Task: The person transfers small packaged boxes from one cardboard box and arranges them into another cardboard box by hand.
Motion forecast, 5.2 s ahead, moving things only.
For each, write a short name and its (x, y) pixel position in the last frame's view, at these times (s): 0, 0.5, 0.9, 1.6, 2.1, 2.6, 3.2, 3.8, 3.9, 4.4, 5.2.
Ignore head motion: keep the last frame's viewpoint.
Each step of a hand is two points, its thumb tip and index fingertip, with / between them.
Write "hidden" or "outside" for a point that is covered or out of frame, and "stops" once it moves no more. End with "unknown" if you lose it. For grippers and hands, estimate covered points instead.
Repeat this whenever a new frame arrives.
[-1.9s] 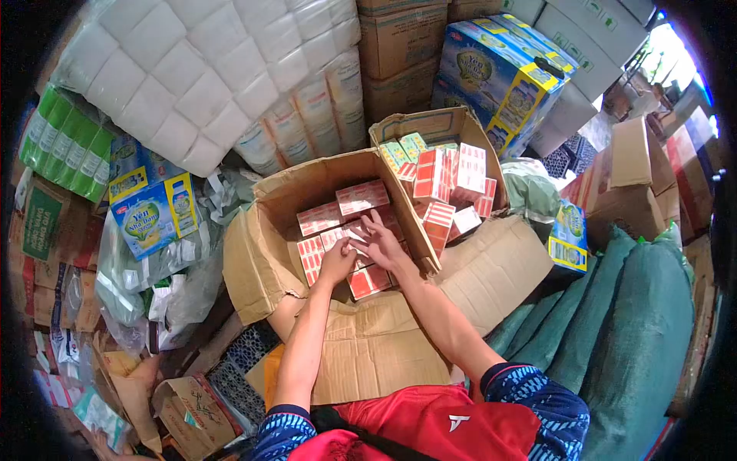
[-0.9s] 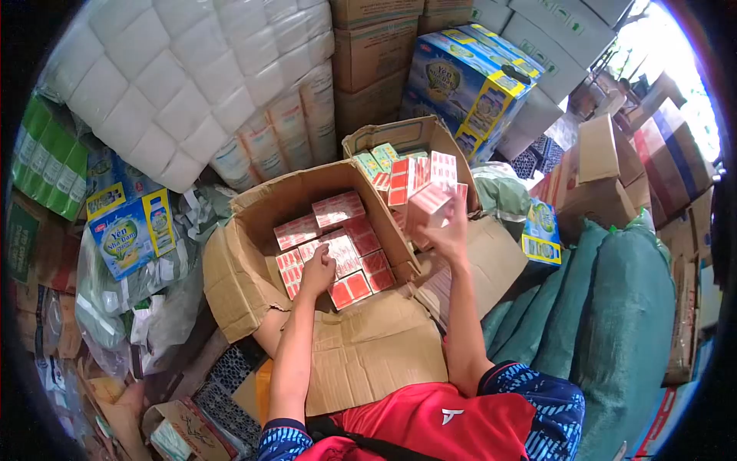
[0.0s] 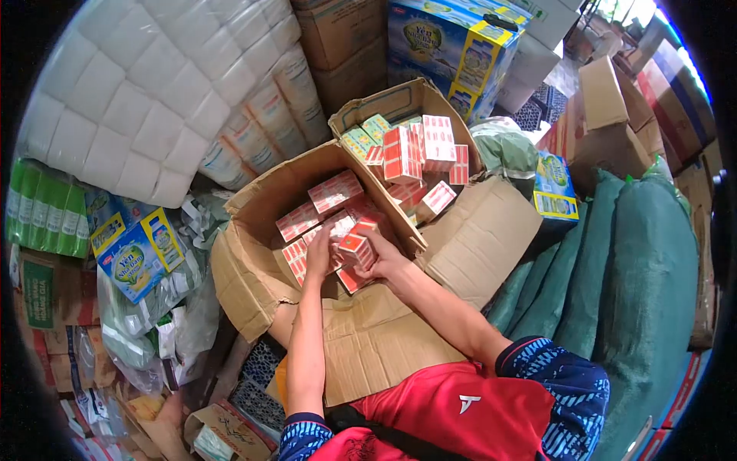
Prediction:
red and white shrink-wrapped pack: (357, 245) (368, 235) (373, 228) (370, 217) stops
red and white shrink-wrapped pack: (436, 201) (436, 201) (436, 201) (436, 201) (439, 199) (392, 202) (365, 256) (371, 262) (374, 264) (366, 267) (376, 265)
left hand: (326, 228)/(336, 231) (357, 248)/(350, 235) (353, 244)/(354, 238) (347, 244)/(348, 240) (348, 244)/(349, 240) (346, 244)/(346, 238) (348, 238)/(345, 266) (357, 244)/(350, 269) (357, 245)/(351, 268) (343, 251)/(339, 270) (353, 261)/(346, 269)
right hand: (357, 227)/(351, 235) (374, 232)/(359, 235) (380, 235)/(371, 234) (434, 169)/(412, 169) (455, 198)/(437, 193) (399, 197)/(365, 201) (353, 251)/(341, 263) (356, 260)/(336, 264) (352, 262)/(335, 267) (348, 265)/(340, 267) (346, 265)/(337, 265)

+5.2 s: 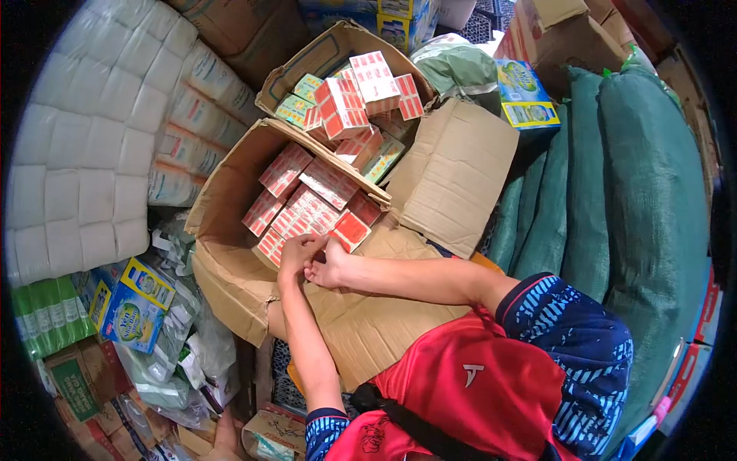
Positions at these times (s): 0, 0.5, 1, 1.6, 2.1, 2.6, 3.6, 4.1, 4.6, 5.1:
red and white shrink-wrapped pack: (349, 232) (357, 215) stops
red and white shrink-wrapped pack: (374, 80) (374, 80) (374, 80) (374, 78) (379, 84) (370, 67) (287, 226) (306, 211) (299, 211) (308, 202)
left hand: (325, 235)/(321, 244) (315, 228)/(315, 243) (320, 227)/(324, 244) (319, 230)/(323, 246) (320, 229)/(325, 245) (319, 229)/(325, 246) (270, 218)/(280, 225) (286, 219)/(279, 215) (296, 219)/(290, 224) (297, 218)/(299, 219)
right hand: (319, 241)/(309, 246) (337, 224)/(321, 231) (402, 88)/(392, 102) (390, 98)/(383, 105) (395, 104)/(385, 110) (396, 94)/(387, 109) (292, 238)/(285, 225) (365, 102)/(358, 98) (362, 125)/(365, 121) (346, 143)/(351, 115)

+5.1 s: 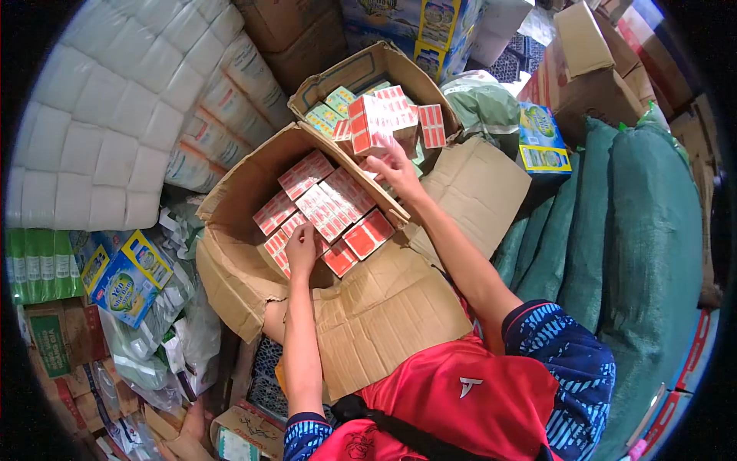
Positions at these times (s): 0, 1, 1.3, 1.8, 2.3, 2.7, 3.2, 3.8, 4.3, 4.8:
red and white shrink-wrapped pack: (370, 124) (369, 124) (380, 123) (376, 101) (276, 232) (269, 222) (270, 211) stops
red and white shrink-wrapped pack: (377, 163) (377, 163) (377, 163) (377, 163) (377, 163) (377, 163) (377, 163) (379, 158) (383, 166) (372, 130)
left hand: (310, 224)/(311, 225) (309, 225)/(313, 226) (309, 224)/(312, 225) (291, 223)/(295, 225) (258, 229)/(268, 221) (277, 224)/(253, 247) (281, 222)/(249, 228) (274, 222)/(249, 226) (263, 228)/(248, 233) (297, 226)/(290, 221)
right hand: (371, 161)/(380, 135) (356, 162)/(362, 142) (382, 145)/(394, 132) (398, 122)/(421, 108) (310, 254)/(292, 221) (322, 228)/(318, 209) (322, 233)/(314, 215) (387, 154)/(389, 142) (379, 182)/(400, 146) (375, 139)/(397, 114)

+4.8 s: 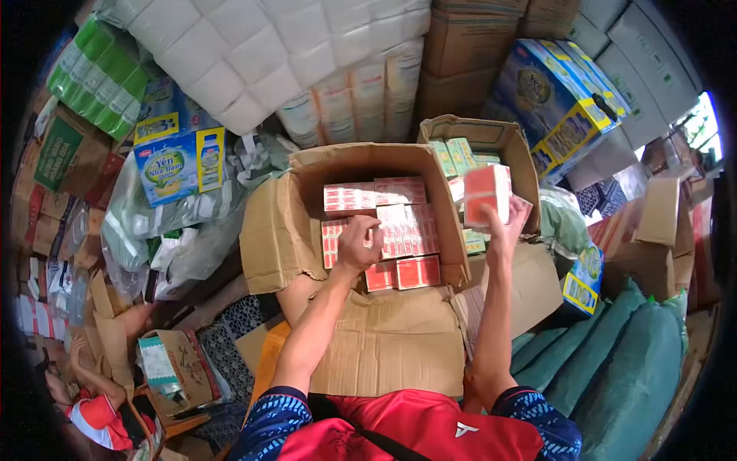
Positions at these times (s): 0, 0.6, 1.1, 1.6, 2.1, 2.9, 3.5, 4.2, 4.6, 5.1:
red and white shrink-wrapped pack: (487, 196) (368, 234) (359, 234) (362, 233) (361, 233) (363, 234) (368, 235) hidden hidden (367, 234)
red and white shrink-wrapped pack: (498, 189) (498, 189) (498, 189) (498, 189) (498, 185) (498, 185) (472, 197) (379, 228) (366, 225) (349, 238)
left hand: (378, 229)/(377, 222) (336, 210)/(360, 207) (360, 225)/(348, 226) (361, 225)/(351, 222) (360, 224)/(345, 218) (360, 225)/(345, 220) (366, 226)/(364, 216) (371, 247)/(336, 208) (344, 223)/(347, 210) (341, 237)/(323, 219)
right hand: (487, 205)/(509, 195) (386, 249)/(400, 215) (425, 217)/(421, 206) (507, 218)/(481, 213) (514, 203)/(502, 189) (497, 202)/(480, 204) (471, 222)/(478, 192) (394, 283)/(398, 250) (373, 265)/(373, 255) (401, 234)/(401, 223)

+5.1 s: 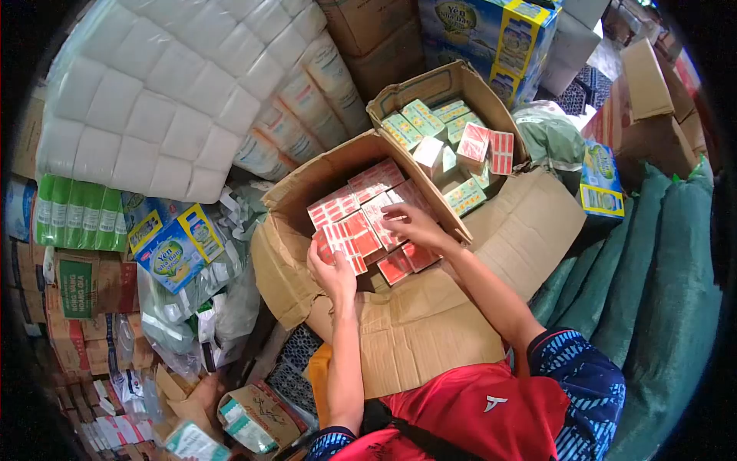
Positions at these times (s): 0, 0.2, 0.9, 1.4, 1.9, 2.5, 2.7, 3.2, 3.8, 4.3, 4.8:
red and white shrink-wrapped pack: (473, 146) (473, 146) (473, 146) (473, 146) (473, 146) (472, 143) (466, 136) (459, 135) (473, 146) (466, 150) (485, 162)
red and white shrink-wrapped pack: (501, 153) (501, 153) (501, 153) (501, 153) (501, 153) (494, 137) (491, 132) (489, 131) (494, 149) (484, 145) (499, 135)
left hand: (334, 250)/(313, 242) (330, 249)/(313, 243) (354, 242)/(314, 238) (358, 243)/(314, 229) (339, 218)/(314, 207) (338, 217)/(311, 208) (337, 217)/(310, 207) (338, 218)/(310, 208) (342, 225)/(313, 213) (340, 227)/(310, 214) (319, 222)/(304, 224)
right hand: (384, 224)/(384, 212) (388, 221)/(387, 209) (386, 231)/(384, 215) (386, 235)/(385, 216) (386, 241)/(383, 221) (467, 158)/(488, 126) (452, 153)/(471, 127) (451, 148)/(468, 127) (467, 160)/(476, 137) (458, 164)/(481, 131) (503, 151)/(490, 144)

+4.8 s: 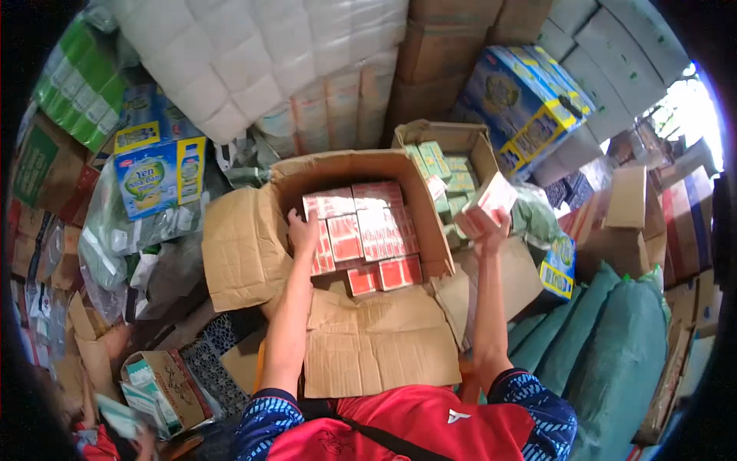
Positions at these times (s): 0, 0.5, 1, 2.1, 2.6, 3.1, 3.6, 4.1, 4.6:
red and white shrink-wrapped pack: (477, 217) (410, 218) (357, 276) (362, 284) stops
red and white shrink-wrapped pack: (496, 199) (440, 212) (399, 243) (399, 263) (399, 272) (408, 270) stops
left hand: (312, 211)/(293, 207) (357, 226)/(374, 218) (354, 265)/(348, 251) (355, 273)/(359, 268) (283, 262)/(331, 245) (233, 429)/(365, 459) outside/(388, 453) outside/(392, 441) outside/(387, 455)
right hand: (497, 213)/(485, 204) (465, 220)/(431, 198) (432, 221)/(420, 201) (417, 255)/(441, 255) (416, 270)/(426, 253) (390, 286)/(408, 255) stops

